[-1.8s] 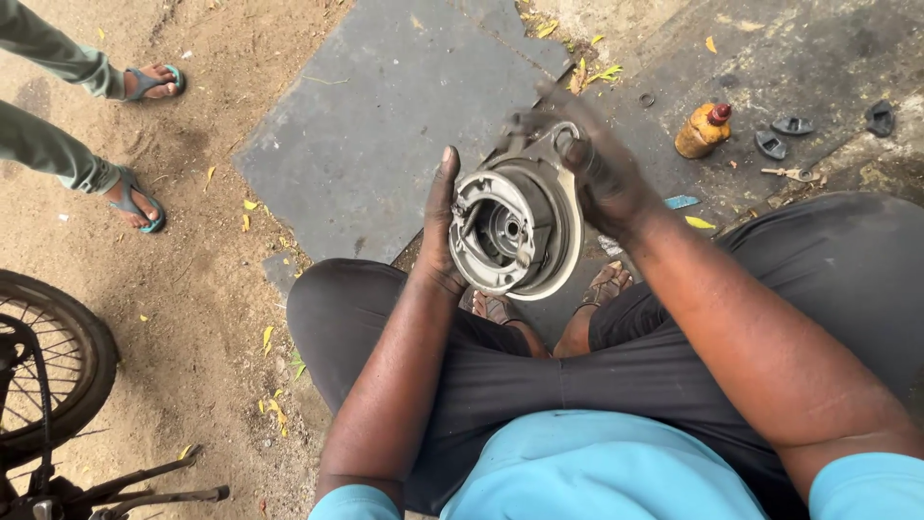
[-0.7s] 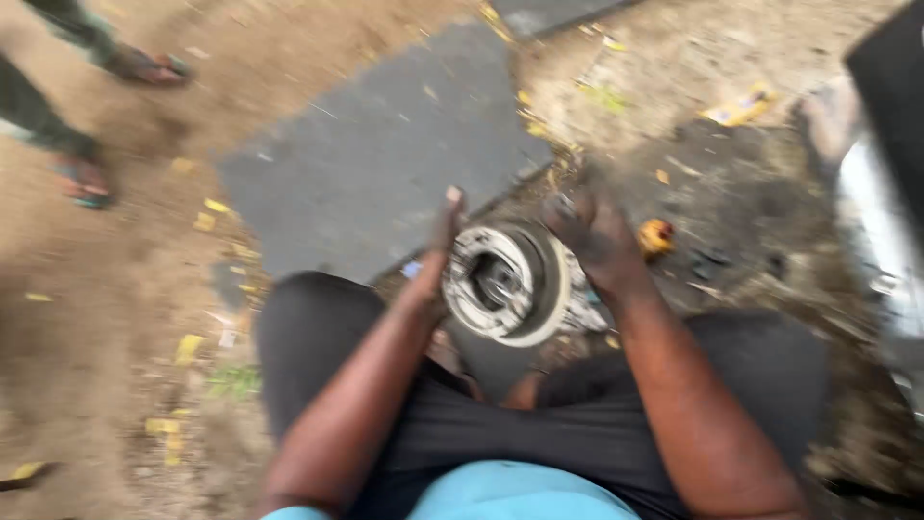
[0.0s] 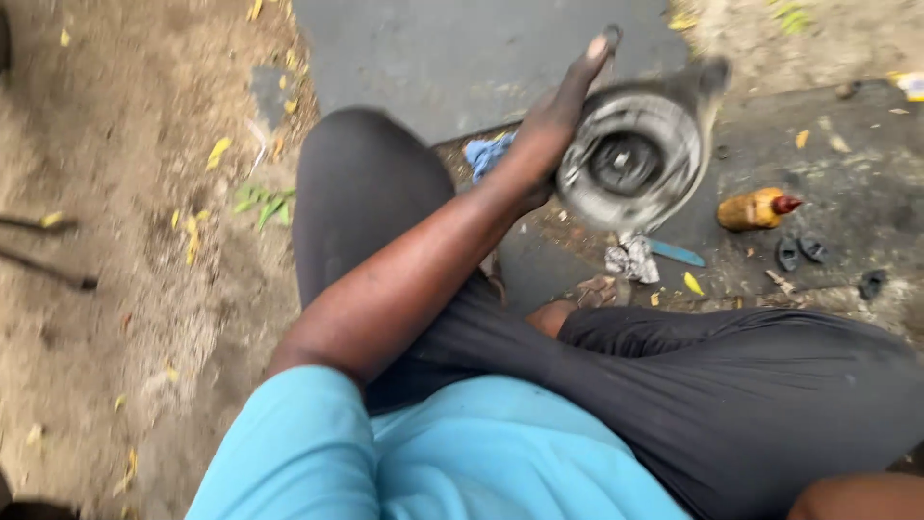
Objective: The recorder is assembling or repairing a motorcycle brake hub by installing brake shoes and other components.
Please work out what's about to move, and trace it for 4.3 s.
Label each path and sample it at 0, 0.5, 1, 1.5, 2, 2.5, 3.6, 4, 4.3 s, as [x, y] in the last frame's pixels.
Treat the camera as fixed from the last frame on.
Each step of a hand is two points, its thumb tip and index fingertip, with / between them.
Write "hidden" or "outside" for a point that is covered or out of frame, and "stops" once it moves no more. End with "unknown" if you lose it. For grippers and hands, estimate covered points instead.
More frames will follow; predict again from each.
round metal brake plate with brake shoes: [635, 159] [610, 253] [657, 185] [655, 166] [637, 146] [707, 169] [645, 167] [660, 177] [655, 189]
left hand: [586, 53]/[606, 65] [678, 146]/[647, 182] [649, 107]/[650, 127] [632, 87]/[646, 104] [616, 67]/[647, 80] [766, 211]/[779, 143] [597, 91]/[612, 101] [625, 103]/[638, 117] [624, 109]/[626, 111]
right hand: [824, 292]/[838, 177] [668, 282]/[667, 174] [640, 243]/[692, 156] [644, 236]/[718, 158] [652, 235]/[727, 124] [656, 240]/[740, 120] [665, 240]/[715, 149] [657, 238]/[718, 161] [641, 261]/[673, 164]

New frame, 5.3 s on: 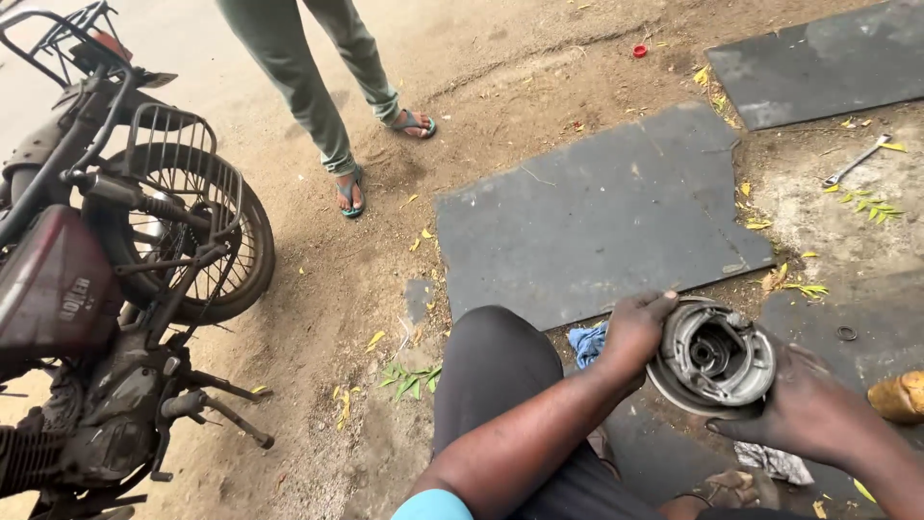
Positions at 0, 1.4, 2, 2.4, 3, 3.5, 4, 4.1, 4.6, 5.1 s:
round metal brake plate with brake shoes: [712, 358] [707, 328] [689, 296] [704, 318] [726, 316] [732, 307] [770, 310] [764, 309] [772, 339] [761, 312]
left hand: [673, 292]/[687, 304] [668, 262]/[687, 275] [643, 242]/[674, 257] [661, 256]/[697, 274] [666, 284]/[714, 294] [674, 282]/[718, 288] [694, 287]/[732, 296] [696, 283]/[735, 297] [737, 296]/[773, 305] [717, 285]/[751, 293]
right hand: [710, 418]/[729, 331] [723, 407]/[778, 299] [798, 299]/[769, 293] [820, 313]/[766, 327] [784, 346]/[784, 345] [778, 344]/[788, 329] [813, 345]/[797, 340] [829, 356]/[822, 357] [746, 402]/[761, 388] unknown

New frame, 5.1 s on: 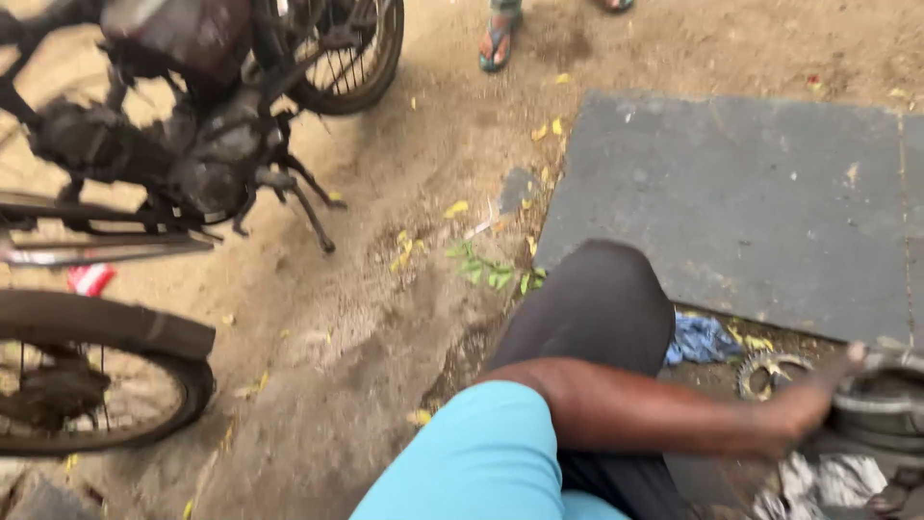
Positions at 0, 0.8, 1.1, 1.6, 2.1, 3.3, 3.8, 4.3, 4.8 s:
round metal brake plate with brake shoes: [881, 404] [896, 397] [916, 398] [889, 398] [902, 406] [872, 395] [857, 385] stops
left hand: [860, 356]/[878, 381] [842, 338]/[857, 378] [868, 364]/[864, 385] [869, 475]/[868, 460] [838, 469]/[816, 405] [824, 448]/[807, 386] [820, 440]/[799, 395] [822, 438]/[789, 405] [823, 439]/[790, 405]

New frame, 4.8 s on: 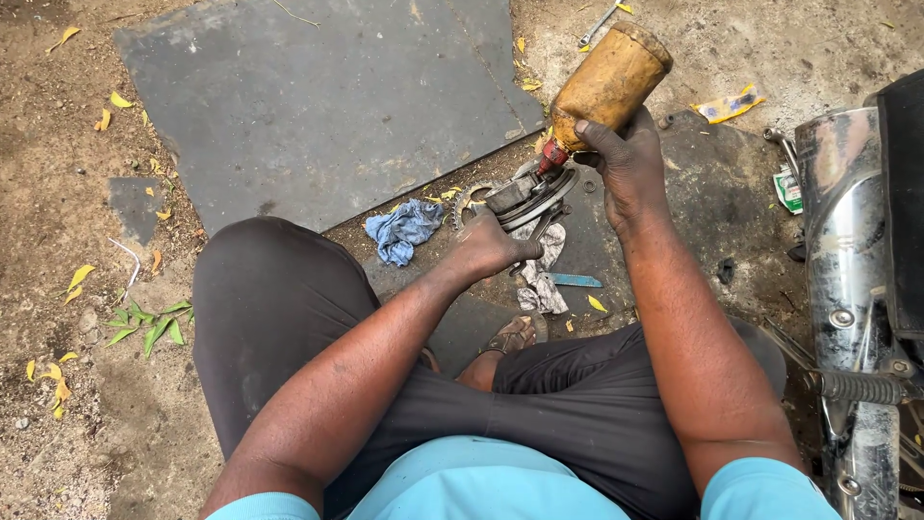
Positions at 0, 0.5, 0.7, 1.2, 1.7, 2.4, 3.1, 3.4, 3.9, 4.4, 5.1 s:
round metal brake plate with brake shoes: [530, 198] [537, 192] [541, 193] [546, 188] [537, 167] [508, 155] [523, 166] [522, 167] [491, 158] [505, 166] [497, 148]
yellow oil bottle with red nozzle: [606, 90] [649, 106] [606, 207] [612, 253] stops
dirty white rag: [541, 273] [541, 273] [541, 273] [541, 273] [541, 273] [541, 273] [541, 273] [541, 273] [571, 202] [571, 201] [577, 188]
left hand: [536, 254]/[508, 241] [542, 256]/[509, 227] [546, 257]/[507, 216] [557, 263]/[517, 201] [516, 185]/[497, 178] [486, 151]/[470, 157] [498, 166]/[487, 157] [493, 168]/[486, 161] [468, 161]/[471, 157] [488, 170]/[483, 166] [472, 157]/[470, 151]
right hand: [584, 125]/[602, 91] [651, 117]/[631, 126] [605, 211]/[619, 209] [581, 189]/[589, 176] [568, 205]/[566, 165] [566, 197]/[554, 196] [536, 326]/[538, 304] [524, 293]/[527, 287] [586, 199]/[589, 182] [571, 174]/[579, 167] [576, 187]/[571, 179]

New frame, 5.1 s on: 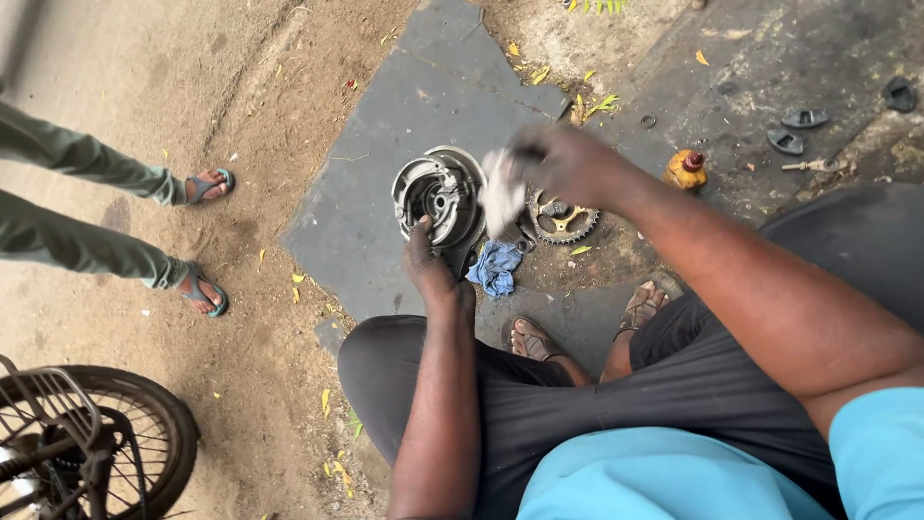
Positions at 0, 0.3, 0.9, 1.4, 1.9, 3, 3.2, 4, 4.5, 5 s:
dirty white rag: [501, 191] [470, 192] [479, 203] [475, 211] [493, 252] [478, 226] [468, 243] [495, 228] [518, 245] [531, 230]
left hand: [421, 222]/[427, 213] [426, 220]/[432, 205] [431, 214]/[428, 211] [422, 218]/[423, 218] [443, 221]/[434, 220] [434, 222]/[441, 218] [427, 229]/[443, 222] [435, 222]/[435, 224] [432, 221]/[434, 215] [432, 212]/[424, 209]
right hand: [506, 188]/[507, 180] [467, 207]/[474, 181] [486, 211]/[481, 190] [490, 221]/[478, 212] [505, 226]/[493, 214] [497, 220]/[479, 209] [484, 242]/[471, 229] [508, 221]/[485, 209] [509, 214]/[492, 206] [528, 204]/[493, 191]

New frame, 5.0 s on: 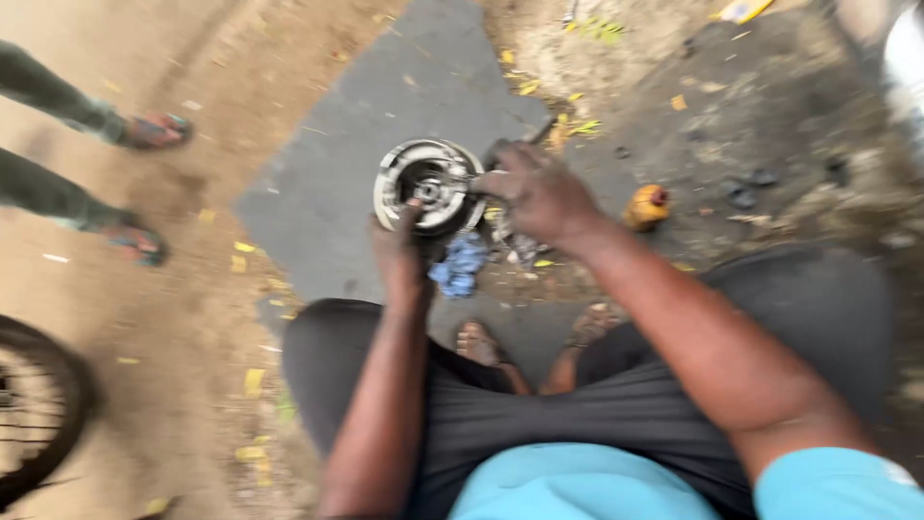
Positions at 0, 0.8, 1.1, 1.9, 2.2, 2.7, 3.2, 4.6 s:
round metal brake plate with brake shoes: [429, 191] [441, 195] [435, 186] [425, 197] [409, 191] [426, 208] [448, 202] [437, 205]
dirty white rag: [513, 234] [548, 226] [488, 243] [509, 293] stops
left hand: [411, 202]/[401, 198] [418, 217]/[409, 198] [415, 217]/[403, 202] [389, 217]/[428, 194] [376, 216]/[424, 192] [394, 223]/[442, 202] [407, 221]/[462, 204] [394, 214]/[454, 197]
right hand: [510, 206]/[476, 189] [544, 199]/[531, 195] [486, 167]/[487, 147] [460, 217]/[456, 187] [479, 187]/[474, 214] [471, 200]/[460, 203] [483, 188]/[484, 211] [476, 200]/[464, 214]

